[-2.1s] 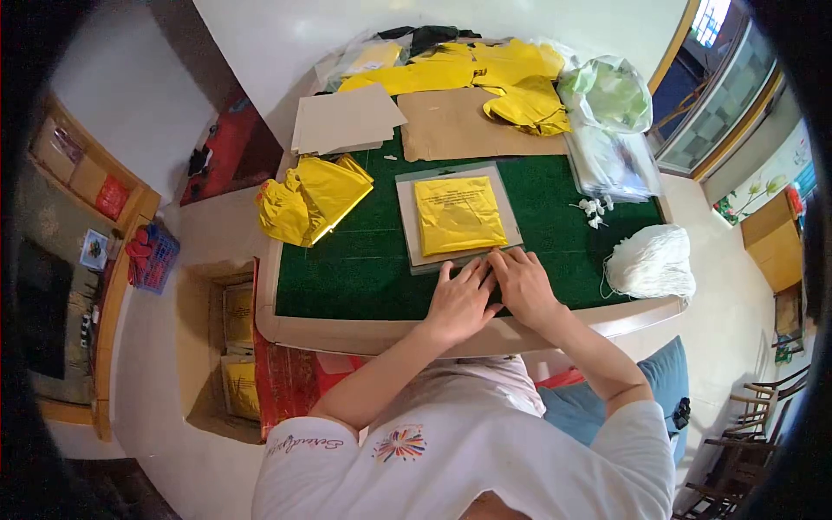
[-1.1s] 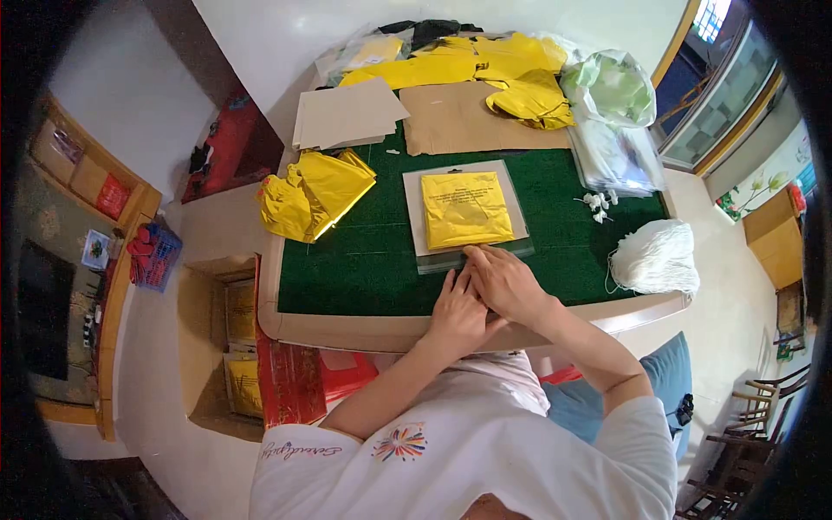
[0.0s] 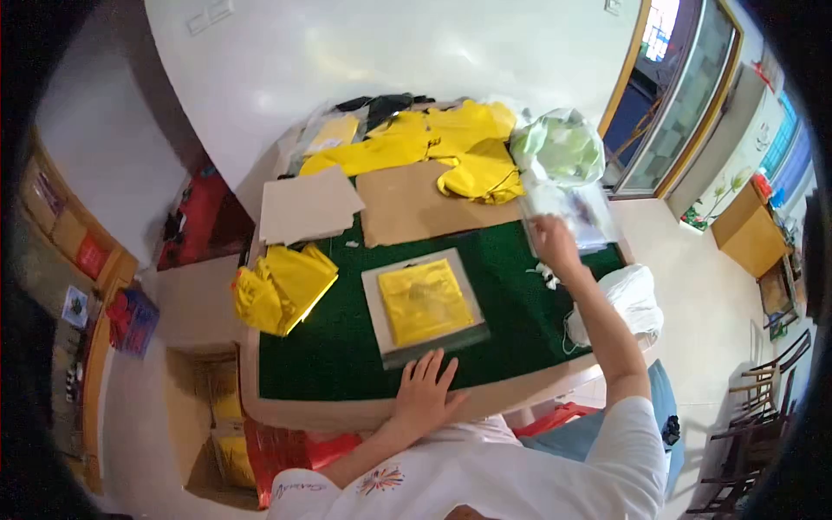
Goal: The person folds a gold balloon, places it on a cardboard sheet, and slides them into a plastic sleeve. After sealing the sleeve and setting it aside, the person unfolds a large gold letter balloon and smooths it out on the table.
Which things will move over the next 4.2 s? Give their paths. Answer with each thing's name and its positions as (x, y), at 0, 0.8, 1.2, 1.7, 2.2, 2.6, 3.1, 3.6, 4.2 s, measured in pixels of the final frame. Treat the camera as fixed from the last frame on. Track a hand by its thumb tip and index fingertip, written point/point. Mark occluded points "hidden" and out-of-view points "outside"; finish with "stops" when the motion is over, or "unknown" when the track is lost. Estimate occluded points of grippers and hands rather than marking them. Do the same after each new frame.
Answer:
right hand: (535, 229)/(534, 224) (542, 176)/(541, 172) (539, 186)/(536, 181) (489, 373)/(482, 365) (488, 361)/(479, 355) (489, 360)/(480, 353) (495, 365)/(491, 360) stops

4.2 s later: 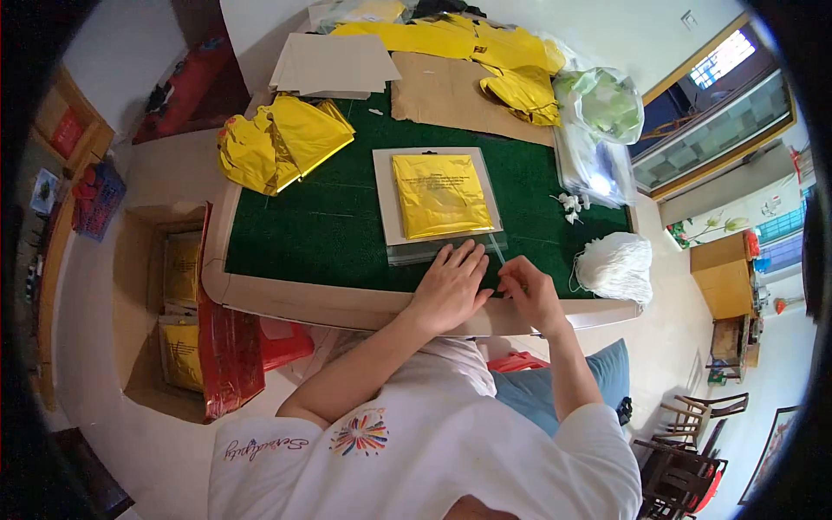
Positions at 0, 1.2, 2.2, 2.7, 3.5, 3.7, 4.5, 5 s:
thin adhesive backing strip: hidden hidden hidden hidden (445, 247) (444, 246) (180, 103) hidden
right hand: (509, 277)/(505, 272) (505, 232)/(511, 223) (520, 222)/(524, 221) (521, 222)/(523, 220) (507, 231)/(508, 225) (507, 234)/(509, 215) (507, 233)/(507, 214) (506, 232)/(503, 224)

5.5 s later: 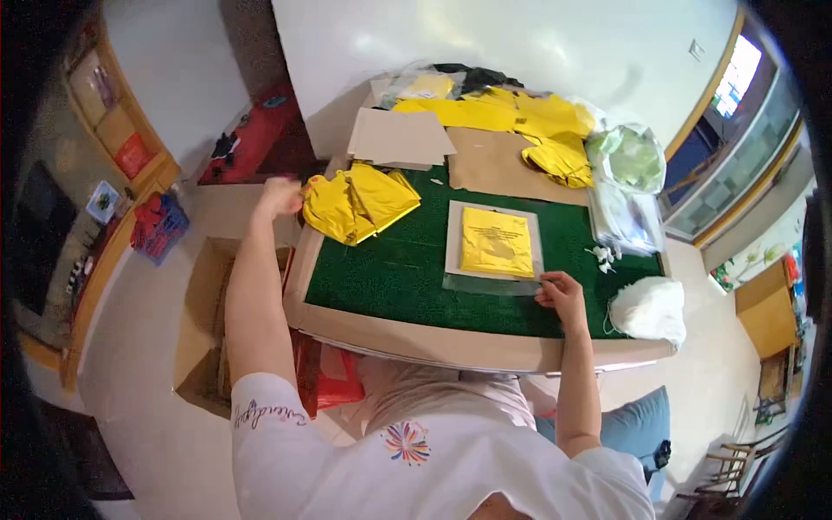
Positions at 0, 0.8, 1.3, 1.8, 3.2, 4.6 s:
clear plastic sleeve with folded gold balloon and cardboard: (495, 243) (499, 245) (502, 246) (501, 246) (501, 245) (210, 293)
left hand: (296, 181)/(295, 183) (467, 299)/(475, 276) (436, 282)/(458, 271) (455, 277)/(455, 272) (447, 263)/(450, 253) (168, 289)/(170, 280)
right hand: (546, 279)/(543, 275) (550, 284)/(546, 278) (551, 296)/(547, 290) (549, 281)/(550, 280) (548, 272)/(552, 266) (552, 266)/(547, 258)

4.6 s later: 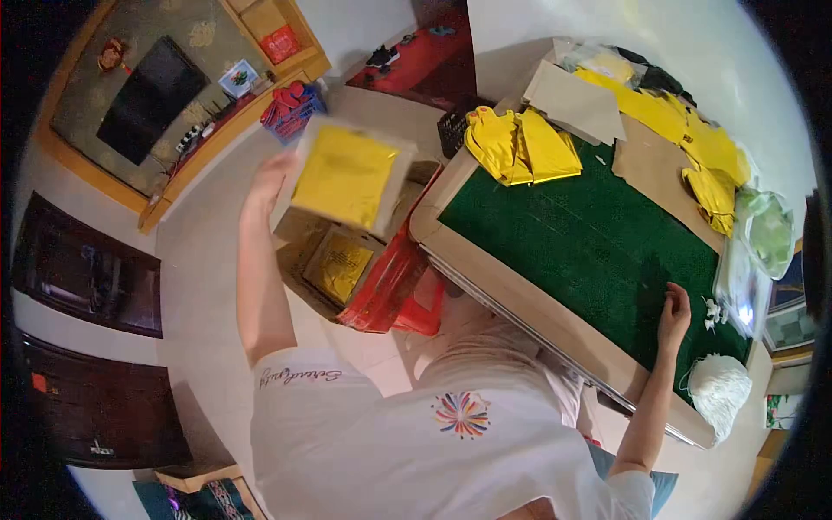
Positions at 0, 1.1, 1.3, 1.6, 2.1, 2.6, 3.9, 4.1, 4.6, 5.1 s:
clear plastic sleeve with folded gold balloon and cardboard: (345, 175) (375, 205) stops
bundle of folded gold foil balloons: (520, 146) (526, 145) (531, 151) (531, 158) (521, 156) (517, 156) (432, 67) (438, 38) (527, 154) (526, 158)
gold letter A balloon: hidden hidden (583, 189) (566, 188) (562, 169) (568, 174) (699, 239) (684, 249) (669, 252) (691, 283)
left hand: (297, 161)/(301, 154) (544, 141)/(536, 147) (569, 191)/(570, 182) (580, 206)/(583, 194) (560, 181)/(561, 182) (554, 180)/(552, 188) (362, 45)/(371, 36) (398, 18)/(407, 20) (520, 133)/(522, 135) (671, 204)/(677, 165)
right hand: (670, 296)/(669, 286) (666, 296)/(666, 288) (649, 266)/(652, 250) (597, 203)/(604, 193) (580, 189)/(586, 182) (582, 182)/(585, 178) (733, 302)/(728, 295) (728, 313)/(725, 303) (724, 311)/(721, 302) (761, 264)/(753, 248)

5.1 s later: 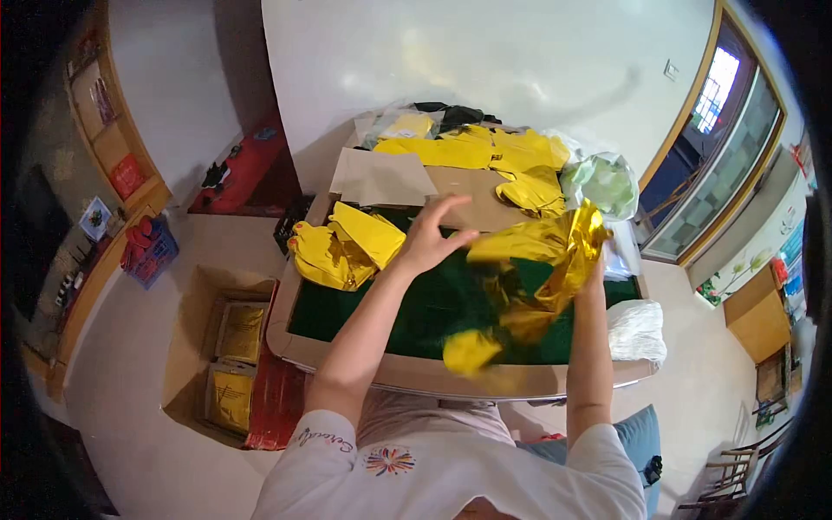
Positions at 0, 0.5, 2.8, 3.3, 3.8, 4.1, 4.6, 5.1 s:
gold letter A balloon: (537, 277) (504, 280) (487, 267) (487, 267) (498, 258) (498, 252) (521, 207) (521, 207)
gold foil balloon with orange valve: hidden hidden hidden hidden hidden hidden (534, 188) (536, 169)
left hand: (472, 234)/(465, 199) (461, 256)/(455, 249) (407, 370)/(443, 366) (428, 378)/(450, 355) (445, 321)/(448, 290) (470, 286)/(459, 259) (462, 276)/(457, 257) (455, 273)/(451, 258)
right hand: (592, 224)/(580, 216) (546, 222)/(537, 219) unknown

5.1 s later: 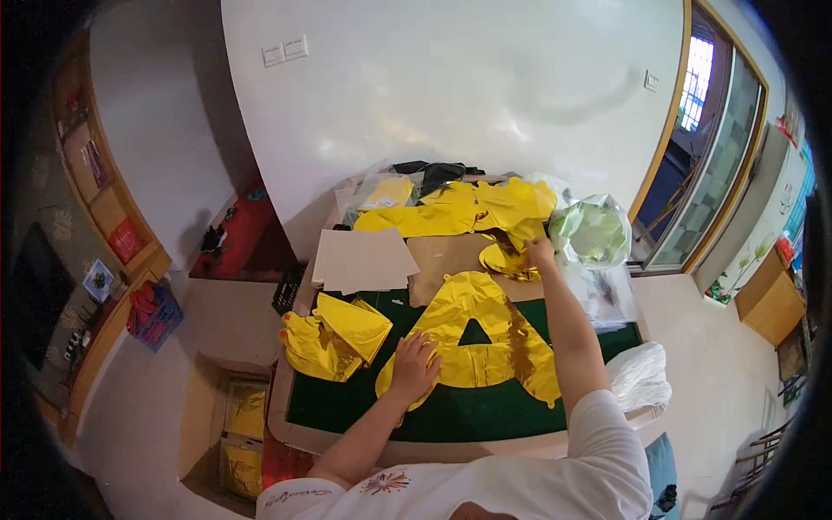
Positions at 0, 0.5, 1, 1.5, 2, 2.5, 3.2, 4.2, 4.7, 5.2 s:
gold foil balloon with orange valve: (520, 227) (542, 168) (448, 353) (460, 365) (465, 373) (466, 353) (469, 363) (471, 354) stops
left hand: (440, 358)/(436, 343) (435, 354)/(432, 341) (426, 336)/(413, 320) (431, 351)/(422, 329) (445, 335)/(446, 323) (435, 334)/(423, 312) (475, 357)/(475, 332) (448, 336)/(443, 316) (438, 331)/(432, 314) (444, 335)/(435, 313)
right hand: (523, 238)/(529, 243) (551, 159)/(547, 153) (463, 397)/(444, 396) (490, 362)/(497, 352) (463, 362)/(454, 356) (494, 344)/(495, 324) (514, 330)/(514, 315) (504, 277)/(514, 263) (488, 323)/(488, 302) (479, 331)/(480, 311)

